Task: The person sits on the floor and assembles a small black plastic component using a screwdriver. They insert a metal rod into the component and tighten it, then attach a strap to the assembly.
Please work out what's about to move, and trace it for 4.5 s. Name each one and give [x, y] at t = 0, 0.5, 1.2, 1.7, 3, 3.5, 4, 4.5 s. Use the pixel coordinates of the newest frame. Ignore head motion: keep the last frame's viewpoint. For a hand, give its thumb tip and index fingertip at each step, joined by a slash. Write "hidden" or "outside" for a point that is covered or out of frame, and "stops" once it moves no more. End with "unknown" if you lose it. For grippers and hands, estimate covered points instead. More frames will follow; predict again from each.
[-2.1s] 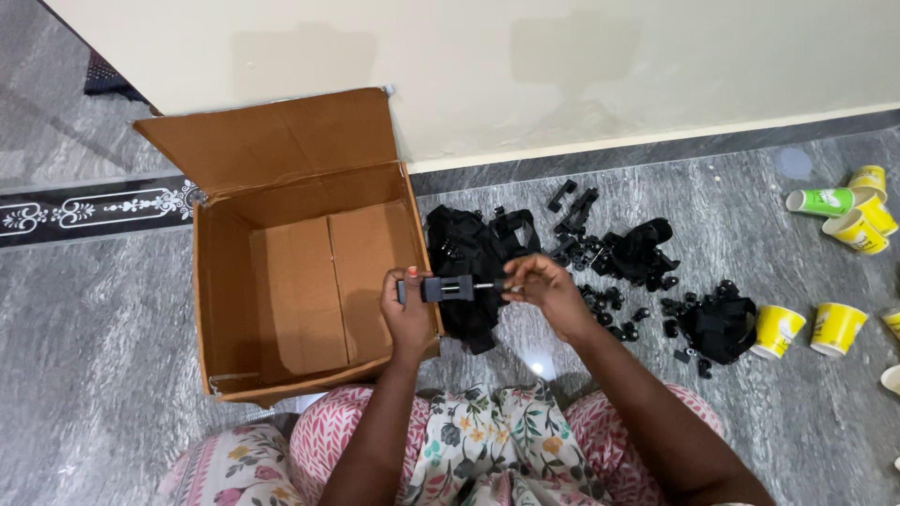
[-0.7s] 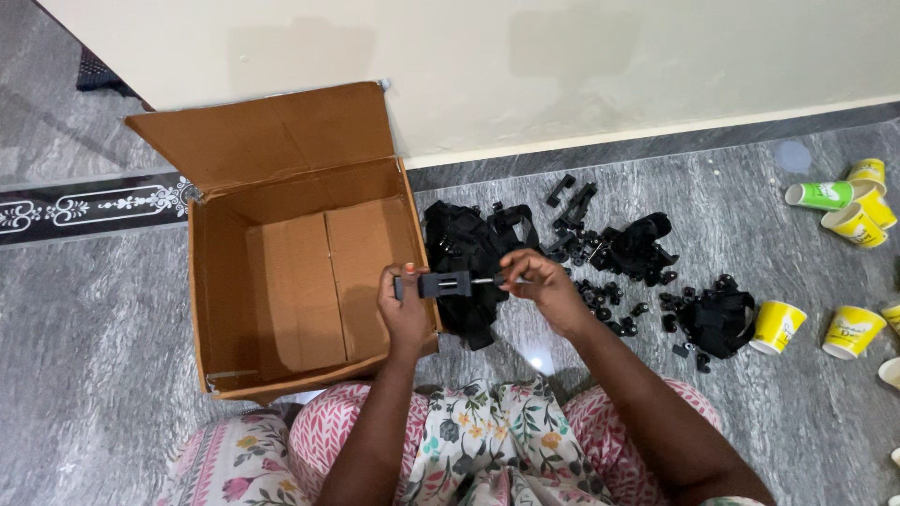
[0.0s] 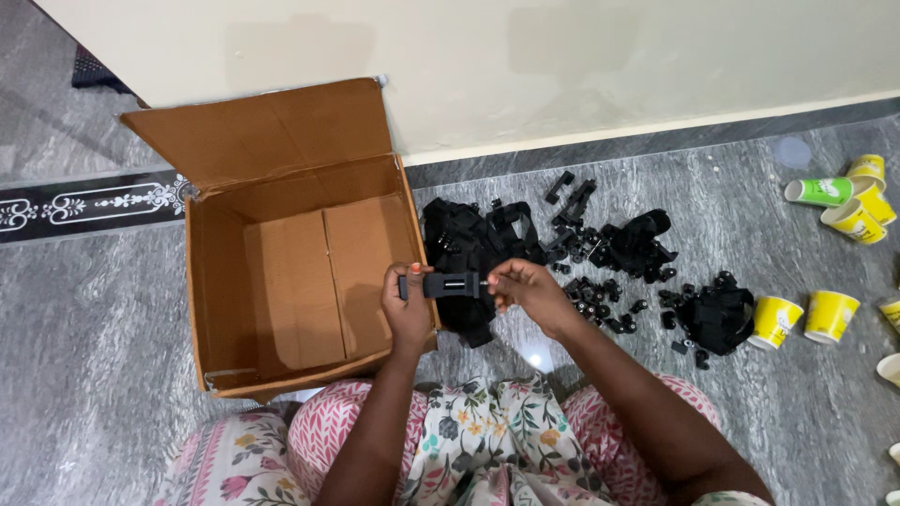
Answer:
black plastic phone clamp body with metal screw: [457, 284] [494, 252] [493, 249] [461, 290] [468, 271] [470, 272] [471, 279] [457, 297]
small black plastic clamp jaw: [408, 287] [446, 287] [515, 332] stops
left hand: [415, 265]/[416, 274] [449, 285]/[440, 272] [517, 316]/[507, 287] [420, 267]/[444, 266] [460, 272]/[452, 253] [463, 276]/[456, 256] [459, 282]/[451, 267] [418, 274]/[451, 283]
right hand: [493, 279]/[491, 280] [538, 249]/[534, 247] [548, 241]/[533, 247] [494, 298]/[489, 295] [505, 298]/[506, 310] [502, 307]/[509, 304] [504, 311]/[508, 300] [492, 325]/[496, 312]

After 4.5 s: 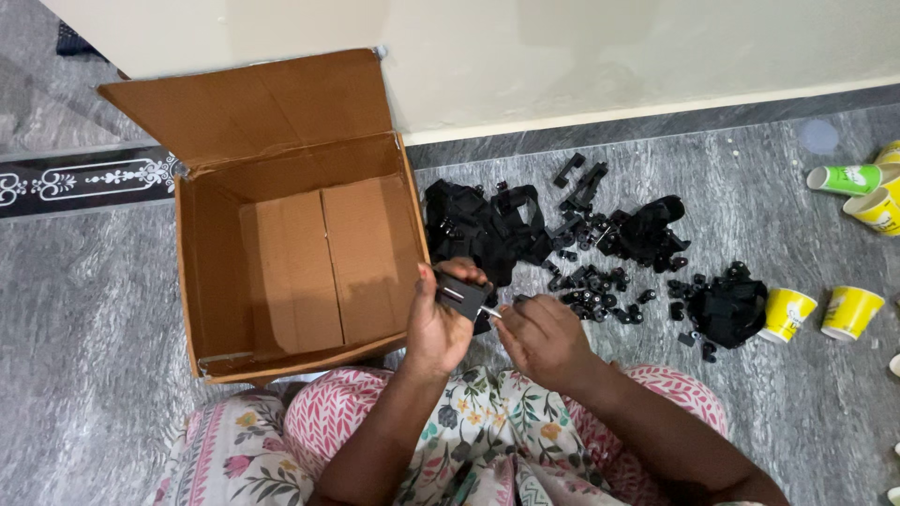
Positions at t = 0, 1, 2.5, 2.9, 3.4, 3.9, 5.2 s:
black plastic phone clamp body with metal screw: [463, 295] [478, 299] [471, 303] [461, 280] [472, 260] [479, 279] [474, 301]
left hand: [421, 270]/[456, 280] [439, 270]/[472, 286] [447, 266]/[478, 282] [438, 254]/[454, 267] [474, 273]/[478, 248] [476, 284]/[485, 266] [489, 328]/[476, 273]
right hand: [499, 325]/[504, 313] [516, 295]/[482, 292] [477, 295]/[469, 283] [508, 267]/[505, 277] [513, 285]/[517, 278] [513, 317]/[525, 302] [527, 339]/[538, 318]

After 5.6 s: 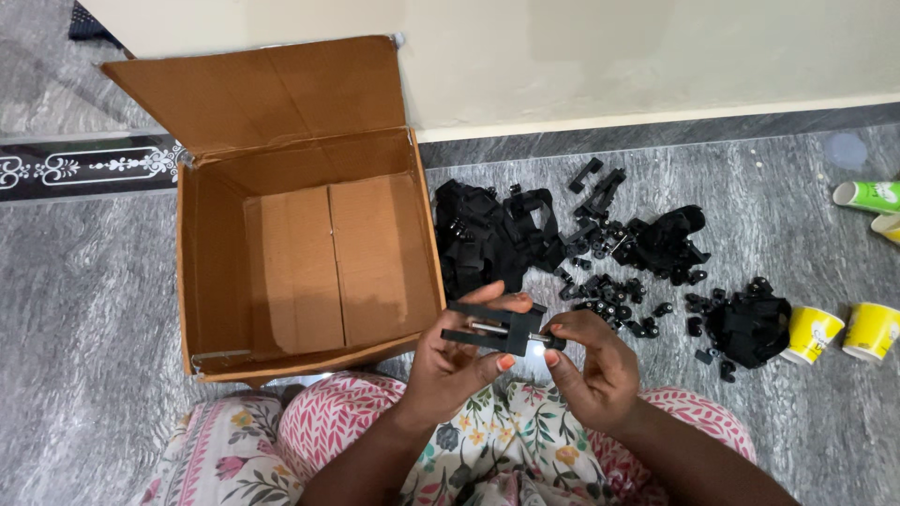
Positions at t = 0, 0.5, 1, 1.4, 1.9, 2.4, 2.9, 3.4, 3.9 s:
black plastic phone clamp body with metal screw: [494, 327] [495, 333] [492, 326] [484, 314] [470, 291] [471, 275] [474, 271] stops
left hand: [507, 363]/[497, 288] [502, 367]/[500, 292] [500, 361]/[496, 290] [495, 343]/[489, 280] [482, 313]/[469, 264] [484, 292]/[470, 253] [482, 286]/[472, 252] stops
right hand: [550, 355]/[557, 331] [549, 359]/[555, 332] [547, 362]/[556, 335] [539, 354]/[552, 336] [544, 335]/[542, 313] [526, 306]/[533, 287] [511, 312]/[522, 299] [518, 298]/[527, 298] [516, 288]/[508, 303]

